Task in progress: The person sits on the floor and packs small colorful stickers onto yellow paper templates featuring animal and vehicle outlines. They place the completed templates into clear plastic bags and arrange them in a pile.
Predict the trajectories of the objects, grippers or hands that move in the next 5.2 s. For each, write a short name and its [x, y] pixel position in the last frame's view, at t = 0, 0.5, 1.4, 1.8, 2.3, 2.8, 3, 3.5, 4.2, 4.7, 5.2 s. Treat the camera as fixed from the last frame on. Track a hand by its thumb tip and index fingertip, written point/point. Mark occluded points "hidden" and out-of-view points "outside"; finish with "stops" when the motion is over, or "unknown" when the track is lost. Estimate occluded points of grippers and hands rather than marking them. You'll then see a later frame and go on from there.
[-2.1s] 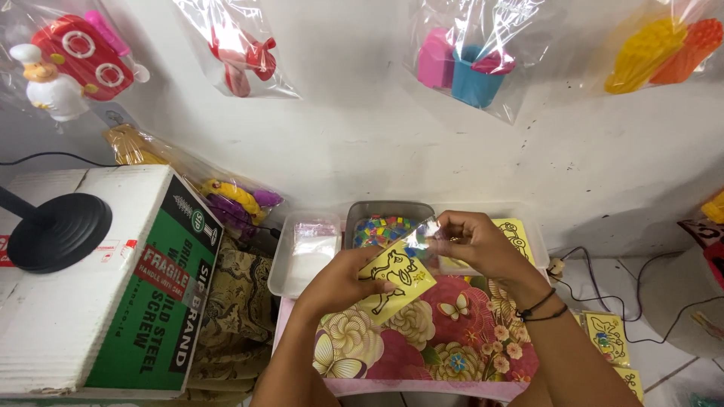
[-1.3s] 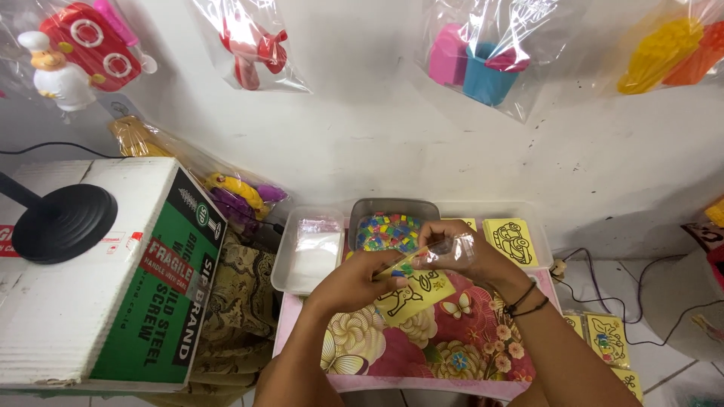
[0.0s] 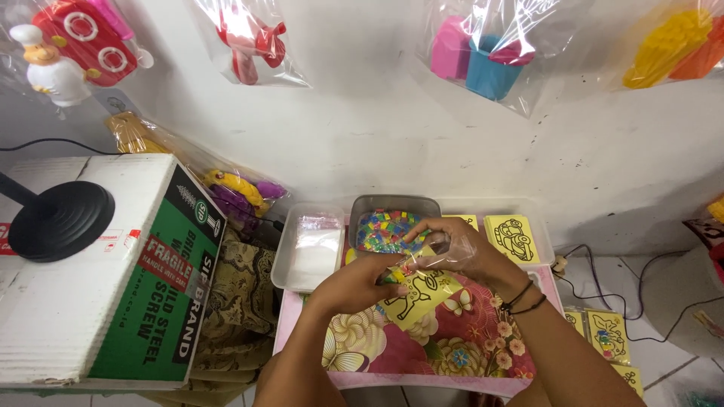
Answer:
yellow deer card in clear bag with stickers: [415, 289] [382, 230] [377, 227] [379, 227] [374, 225] [391, 251] [403, 271] [404, 279] [377, 234] [375, 234] [371, 235]
left hand: [397, 290]/[408, 275] [365, 236]/[364, 216] [358, 230]/[363, 214] [359, 232]/[366, 216] [356, 232]/[362, 217] [372, 255]/[377, 233] [382, 266]/[389, 244] [391, 277]/[399, 250] [367, 241]/[363, 214] [364, 239]/[359, 214] [359, 238]/[357, 215]
right hand: [414, 269]/[409, 244] [455, 192]/[436, 194] [378, 295]/[363, 276] [370, 275]/[363, 261] [391, 258]/[393, 254] [481, 191]/[477, 190] [468, 212]/[467, 209] [441, 259]/[435, 255] [462, 249]/[459, 247] [408, 273]/[409, 273] [410, 281]/[413, 278]

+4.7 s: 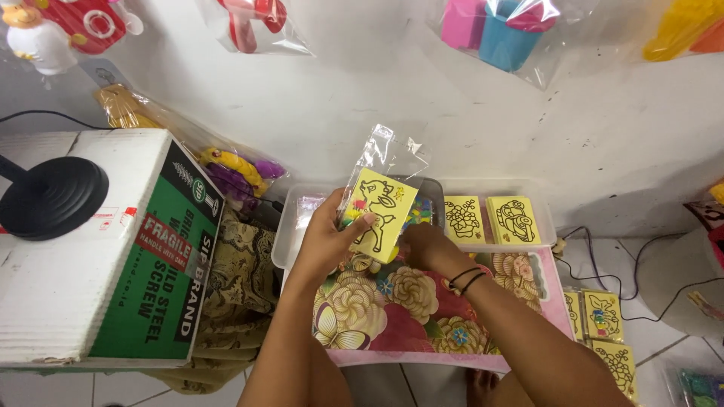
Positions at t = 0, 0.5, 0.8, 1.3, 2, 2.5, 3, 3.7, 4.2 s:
yellow deer card in clear bag with stickers: [379, 214] [375, 216] [376, 214] [376, 213] [385, 221] [404, 248] [404, 259] [407, 263] [408, 245]
left hand: [368, 219]/[362, 194] [364, 218]/[361, 195] [366, 218]/[363, 194] [366, 219]/[362, 195] [379, 229]/[374, 203] [397, 259]/[396, 229] [396, 245]/[401, 241] [399, 249]/[405, 242] [394, 239]/[397, 223]
right hand: [409, 255]/[410, 255] [411, 262]/[413, 260] [410, 256]/[413, 255] [408, 258]/[411, 253] [462, 192]/[462, 184] [471, 191]/[467, 185] [445, 237]/[437, 230] [439, 261]/[434, 254] [478, 178]/[435, 211]

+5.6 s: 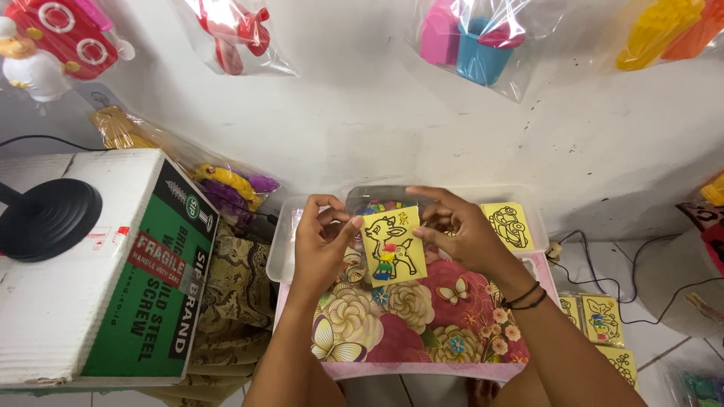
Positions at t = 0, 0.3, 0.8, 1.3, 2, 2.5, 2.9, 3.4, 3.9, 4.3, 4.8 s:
yellow deer card in clear bag with stickers: [393, 245] [395, 247] [394, 241] [404, 242] [404, 234] [405, 233] [395, 239] [392, 239] stops
left hand: [356, 218]/[341, 209] [364, 223]/[361, 212] [363, 219]/[361, 221] [378, 238]/[372, 209] [373, 233]/[371, 199] [383, 238]/[371, 189] [387, 250]/[354, 178] [393, 249]/[360, 179] [388, 248]/[353, 180] [398, 245]/[357, 183] [395, 250]/[359, 183]
right hand: [417, 232]/[413, 187] [416, 230]/[409, 206] [418, 231]/[416, 229] [426, 216]/[434, 226] [422, 231]/[433, 202] [422, 225]/[427, 230] [414, 233]/[420, 238] [410, 236]/[419, 241] stops

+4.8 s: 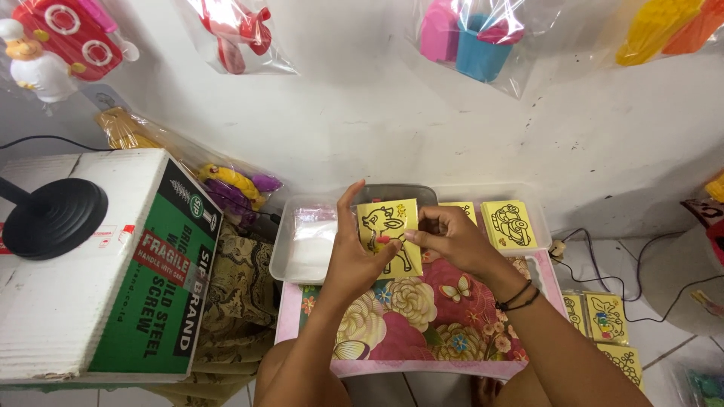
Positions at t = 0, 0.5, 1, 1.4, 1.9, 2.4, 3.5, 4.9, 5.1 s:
yellow deer card in clear bag with stickers: [389, 239] [387, 241] [386, 242] [385, 241] [391, 238] [494, 204] outside outside [583, 389]
left hand: [396, 248]/[360, 182] [399, 246]/[362, 182] [410, 246]/[365, 183] [401, 246]/[363, 181] [411, 248]/[364, 189] [394, 232]/[390, 229] [392, 253]/[391, 245] [411, 267]/[406, 258] [394, 257]/[394, 247]
right hand: [408, 236]/[418, 241] [406, 239]/[413, 244] [411, 237]/[407, 245] [413, 234]/[412, 242] [417, 234]/[417, 239] [524, 185]/[524, 199] outside outside/[577, 397] [576, 397]/[589, 387]

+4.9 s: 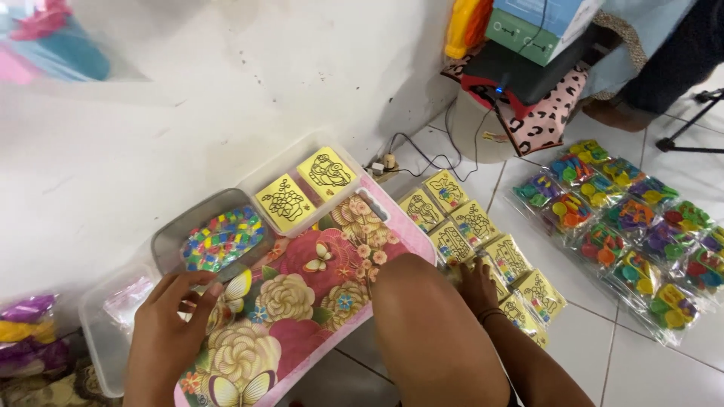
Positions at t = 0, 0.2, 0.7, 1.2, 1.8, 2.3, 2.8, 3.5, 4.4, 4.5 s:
yellow deer card in clear bag with stickers: [475, 271] [459, 255] hidden hidden hidden hidden hidden hidden hidden hidden
empty clear plastic bag: hidden hidden hidden [150, 316] [159, 315] [92, 318] [160, 271] [153, 276] [174, 284] [175, 284]
left hand: [218, 293]/[212, 286] [195, 296]/[192, 285] [151, 318]/[150, 307] [181, 320]/[179, 318] [175, 324]/[173, 330] [110, 323]/[108, 319] [171, 293]/[176, 290] [164, 290]/[172, 282] [171, 309]/[180, 314] [172, 309]/[179, 314]
right hand: [453, 282]/[458, 264] [458, 264]/[462, 250] [252, 195]/[242, 181] [206, 318]/[209, 318] [214, 325]/[219, 323] [182, 294]/[187, 289] [179, 239]/[180, 241] [153, 249]/[161, 240] [168, 221]/[177, 249] [175, 225]/[177, 254]

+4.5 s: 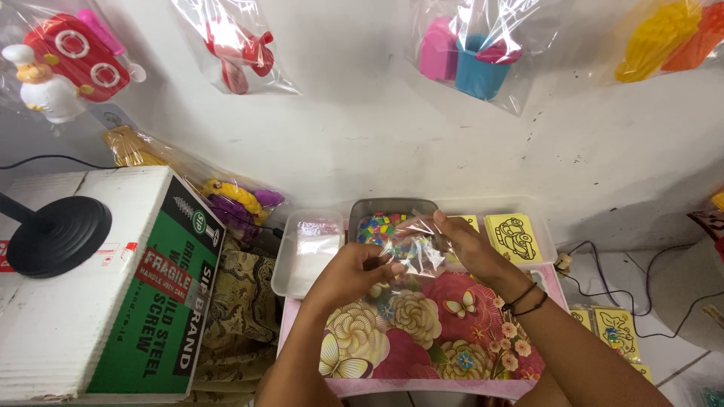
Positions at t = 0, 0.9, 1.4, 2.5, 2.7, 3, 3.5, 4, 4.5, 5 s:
empty clear plastic bag: [407, 254] [394, 235] [402, 235] [397, 234] stops
yellow card with car outline: [512, 239] [512, 239] [512, 239] [500, 237] [502, 212] [477, 198] [485, 197] [471, 206] [465, 220] [463, 219]
left hand: [393, 270]/[389, 276] [376, 246]/[379, 248] [371, 243]/[375, 248] [369, 245]/[372, 249] stops
right hand: [440, 214]/[417, 233] [434, 208]/[404, 211] [501, 230]/[496, 226] [502, 238]/[504, 234] [510, 223]/[510, 203] [498, 204]/[493, 190] [504, 212]/[489, 175] [486, 206]/[499, 165] [478, 211]/[481, 175] [477, 210]/[481, 174]

